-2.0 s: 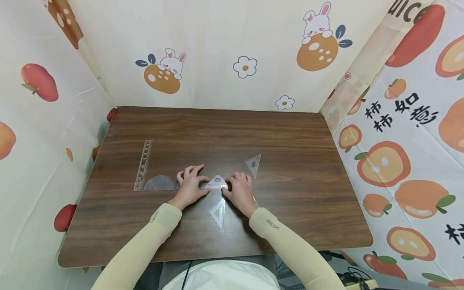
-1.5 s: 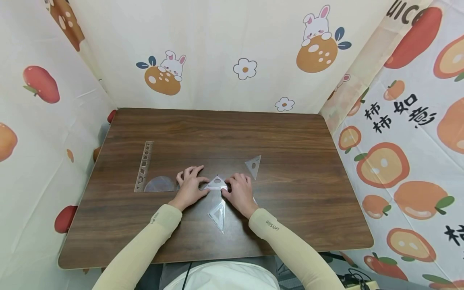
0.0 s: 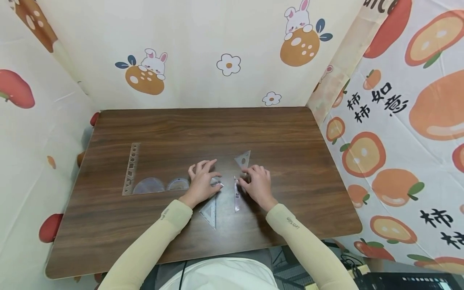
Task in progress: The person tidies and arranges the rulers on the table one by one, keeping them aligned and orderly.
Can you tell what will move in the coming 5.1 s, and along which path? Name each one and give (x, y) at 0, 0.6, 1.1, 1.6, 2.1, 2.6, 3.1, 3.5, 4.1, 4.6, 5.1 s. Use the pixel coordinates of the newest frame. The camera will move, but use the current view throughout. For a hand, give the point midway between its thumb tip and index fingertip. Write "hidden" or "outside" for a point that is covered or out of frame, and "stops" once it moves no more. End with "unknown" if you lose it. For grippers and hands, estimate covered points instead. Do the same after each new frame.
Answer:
clear set square with triangular cutout: (210, 212) (210, 212) (210, 212) (210, 212) (210, 212) (211, 208) (210, 208) (208, 207) (202, 206) stops
purple-tinted set square: (238, 197) (238, 197) (236, 201) (238, 198) (237, 197) (238, 199) (237, 197) (250, 200) stops
left hand: (221, 183) (223, 183) (223, 185) (222, 185) (220, 191) (212, 204) (212, 213) (209, 212) (202, 211) stops
right hand: (240, 176) (241, 177) (234, 186) (237, 187) (237, 193) (237, 197) (227, 198) (217, 200) (211, 203) stops

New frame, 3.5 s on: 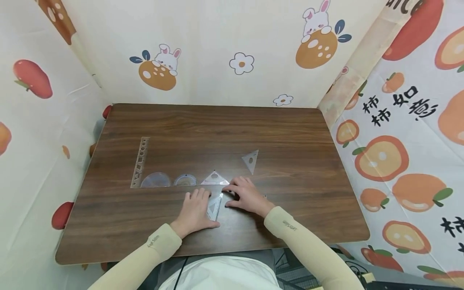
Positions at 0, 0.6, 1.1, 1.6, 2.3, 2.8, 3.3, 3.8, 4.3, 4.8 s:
clear set square with triangular cutout: (215, 206) (208, 205) (209, 206) (209, 205) (213, 193) (226, 179) (238, 175) (240, 180) (246, 175) (245, 179)
left hand: (215, 211) (208, 209) (207, 210) (205, 210) (206, 201) (219, 185) (231, 180) (235, 184) (241, 178) (240, 181)
right hand: (223, 199) (218, 202) (217, 204) (217, 204) (223, 193) (236, 181) (248, 178) (250, 184) (255, 178) (254, 183)

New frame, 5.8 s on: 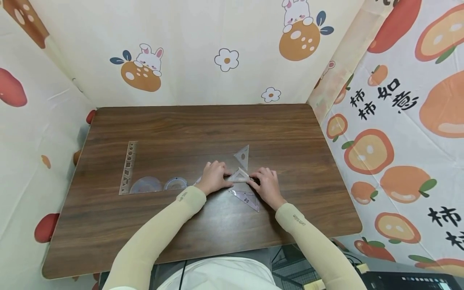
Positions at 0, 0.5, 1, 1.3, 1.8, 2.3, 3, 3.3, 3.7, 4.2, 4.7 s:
grayish set square with round hole: (243, 156) (243, 156) (243, 156) (243, 156) (243, 156) (243, 156) (247, 157) (251, 157) (256, 156) (257, 157) (261, 159)
left hand: (233, 180) (231, 184) (230, 186) (230, 186) (233, 179) (236, 167) (244, 168) (249, 166) (252, 161) (254, 163) (258, 163)
right hand: (249, 180) (247, 181) (247, 182) (247, 181) (252, 175) (254, 162) (256, 158) (259, 155) (263, 154) (264, 157) (269, 161)

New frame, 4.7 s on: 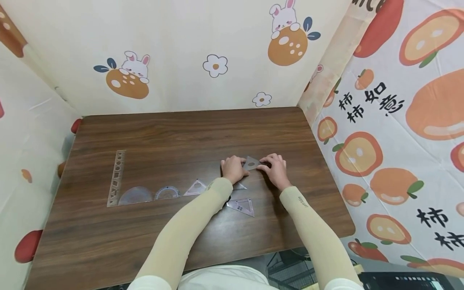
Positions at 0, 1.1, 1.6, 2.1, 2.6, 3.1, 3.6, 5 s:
grayish set square with round hole: (251, 164) (264, 169) (263, 173) (262, 177) stops
left hand: (249, 167) (261, 171) (260, 176) (258, 181) (258, 180) (257, 181) (257, 181) (241, 190)
right hand: (259, 165) (274, 172) (273, 175) (271, 179) (269, 181) (269, 182) (269, 182) (259, 193)

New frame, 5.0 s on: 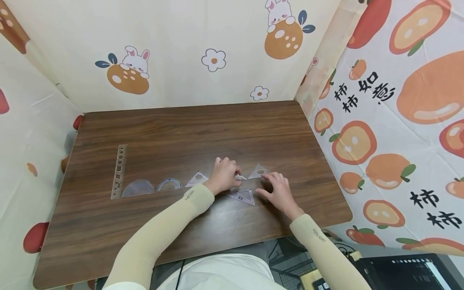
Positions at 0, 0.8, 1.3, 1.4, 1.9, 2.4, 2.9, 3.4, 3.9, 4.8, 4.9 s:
purple-tinted set square: (244, 196) (244, 196) (244, 196) (244, 196) (247, 194) (265, 177) (282, 166) (292, 160) (298, 162) (296, 166) (296, 166)
left hand: (241, 181) (233, 197) (233, 199) (233, 199) (236, 196) (254, 180) (272, 170) (284, 165) (289, 166) (286, 174) (286, 174)
right hand: (259, 184) (250, 198) (249, 200) (249, 200) (252, 197) (271, 180) (289, 169) (300, 163) (306, 164) stops

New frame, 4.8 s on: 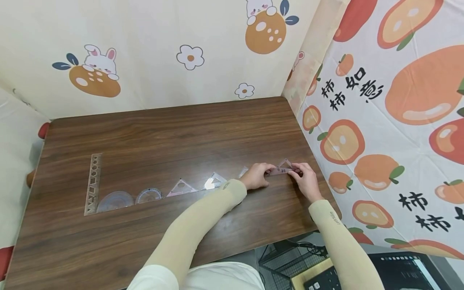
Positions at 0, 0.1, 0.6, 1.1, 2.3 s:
purple-tinted set square: (283, 168) (284, 167) (282, 168) (281, 168) (272, 171)
left hand: (273, 177) (273, 177) (272, 177) (271, 177) (242, 157)
right hand: (292, 168) (291, 168) (290, 169) (290, 169) (269, 152)

